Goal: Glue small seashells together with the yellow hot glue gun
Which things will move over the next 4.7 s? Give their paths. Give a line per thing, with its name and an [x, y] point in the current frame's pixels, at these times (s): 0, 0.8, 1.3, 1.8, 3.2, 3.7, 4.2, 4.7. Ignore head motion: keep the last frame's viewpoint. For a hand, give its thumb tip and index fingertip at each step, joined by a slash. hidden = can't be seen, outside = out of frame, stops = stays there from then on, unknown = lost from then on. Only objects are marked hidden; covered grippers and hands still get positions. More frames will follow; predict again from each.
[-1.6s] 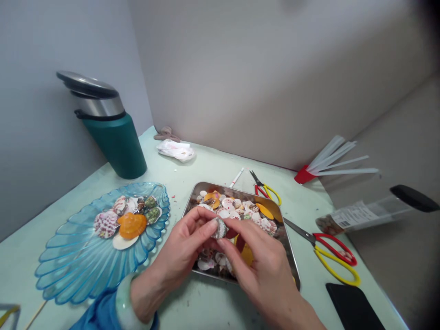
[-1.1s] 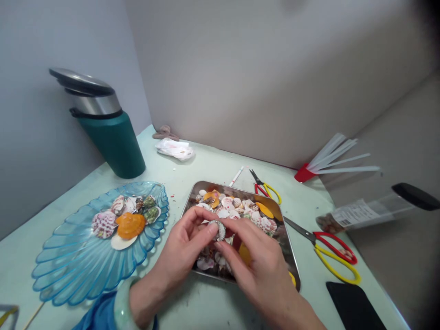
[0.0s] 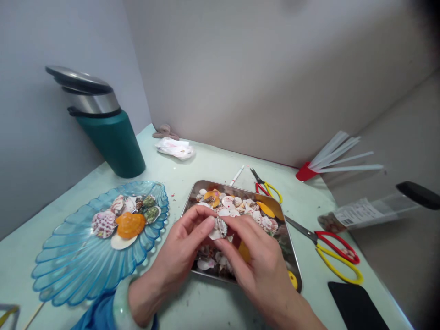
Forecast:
left hand: [215, 219]/[217, 217] [218, 225]/[217, 219] [219, 225]/[218, 221] [219, 225]/[220, 219] [212, 218]/[219, 219] [214, 219]/[220, 216] [215, 222]/[220, 219] [220, 227]/[223, 217]
right hand: [223, 240]/[217, 221] [226, 235]/[218, 220] [228, 235]/[222, 223] [232, 233]/[228, 234] [215, 244]/[219, 220] [222, 238]/[218, 216] [222, 238]/[219, 220] [224, 236]/[224, 221]

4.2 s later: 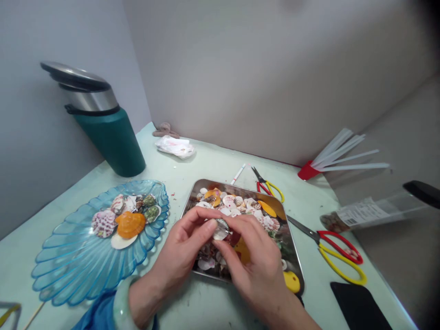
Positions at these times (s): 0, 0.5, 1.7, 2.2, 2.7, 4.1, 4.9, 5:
left hand: [216, 222]/[221, 219] [221, 227]/[224, 217] [225, 231]/[221, 212] [227, 232]/[223, 215] [228, 234]/[225, 216] [218, 221]/[218, 215] [219, 226]/[214, 219] [219, 225]/[214, 219]
right hand: [223, 238]/[220, 220] [225, 236]/[225, 221] [229, 236]/[227, 220] [231, 235]/[226, 219] [233, 235]/[227, 221] [223, 236]/[216, 214] stops

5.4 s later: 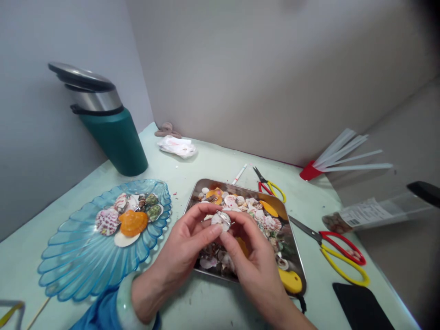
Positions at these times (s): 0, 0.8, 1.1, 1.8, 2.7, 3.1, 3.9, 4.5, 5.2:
small grey-green patterned seashell piece: [221, 222] [218, 226] [218, 227] [225, 223] [224, 225] [224, 226] [229, 207] [144, 203] [142, 208]
yellow hot glue gun: [243, 247] [243, 247] [243, 247] [243, 247] [243, 247] [243, 247] [243, 247] [247, 252] [249, 257]
left hand: [222, 226]/[220, 211] [218, 224]/[219, 217] [219, 223]/[218, 217] [225, 232]/[222, 212] [228, 233]/[224, 214] [230, 234]/[226, 215] [228, 264]/[230, 284] [219, 311]/[216, 316] [207, 207]/[208, 213]
right hand: [225, 232]/[223, 215] [223, 234]/[220, 218] [222, 236]/[220, 220] [231, 232]/[228, 219] [232, 235]/[230, 223] [232, 237]/[230, 224] [224, 218]/[227, 205] [142, 211]/[142, 198] [266, 256]/[263, 245]

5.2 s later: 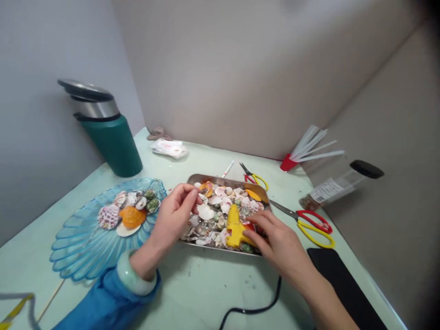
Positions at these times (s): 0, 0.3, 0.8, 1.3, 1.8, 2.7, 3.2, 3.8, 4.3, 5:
yellow hot glue gun: [236, 229] [237, 230] [278, 210] [276, 211] [274, 212] [270, 214] [268, 209] [263, 211] [265, 209] [247, 206]
white ribbed scallop shell: [222, 238] [222, 238] [222, 238] [222, 238] [222, 238] [222, 238] [222, 238] [226, 235] [212, 211] [223, 223]
left hand: [198, 191]/[200, 196] [202, 192]/[204, 198] [206, 200]/[208, 206] [212, 202]/[216, 206] [206, 206]/[208, 208] [211, 200]/[215, 199] [206, 202]/[212, 196] [222, 229]/[226, 227] [217, 201]/[218, 202] [231, 221]/[225, 208]
right hand: [250, 229]/[248, 222] [250, 242]/[247, 229] [269, 222]/[261, 210] [267, 222]/[260, 211] [264, 225]/[258, 219] [259, 226]/[257, 225] [255, 222]/[253, 217] [252, 223]/[253, 221] [252, 221]/[254, 220] [232, 220]/[235, 219]

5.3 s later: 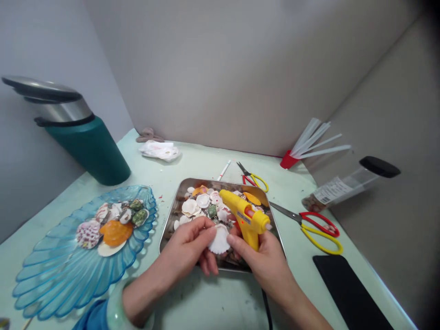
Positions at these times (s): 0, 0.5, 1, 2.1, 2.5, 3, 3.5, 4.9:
yellow hot glue gun: [246, 216] [265, 220] [254, 230] stops
white ribbed scallop shell: [219, 239] [206, 218] [203, 216] [209, 221] [209, 220] [203, 214] [202, 216] [206, 220]
left hand: [226, 228]/[220, 240] [214, 215]/[207, 215] [207, 209]/[201, 209] [216, 218]/[212, 222] [218, 222]/[215, 221] [206, 209]/[204, 217] [202, 210]/[204, 224] [208, 214]/[208, 229]
right hand: [227, 233]/[234, 237] [247, 234]/[243, 230] [237, 246]/[236, 240] [234, 245]/[231, 238] stops

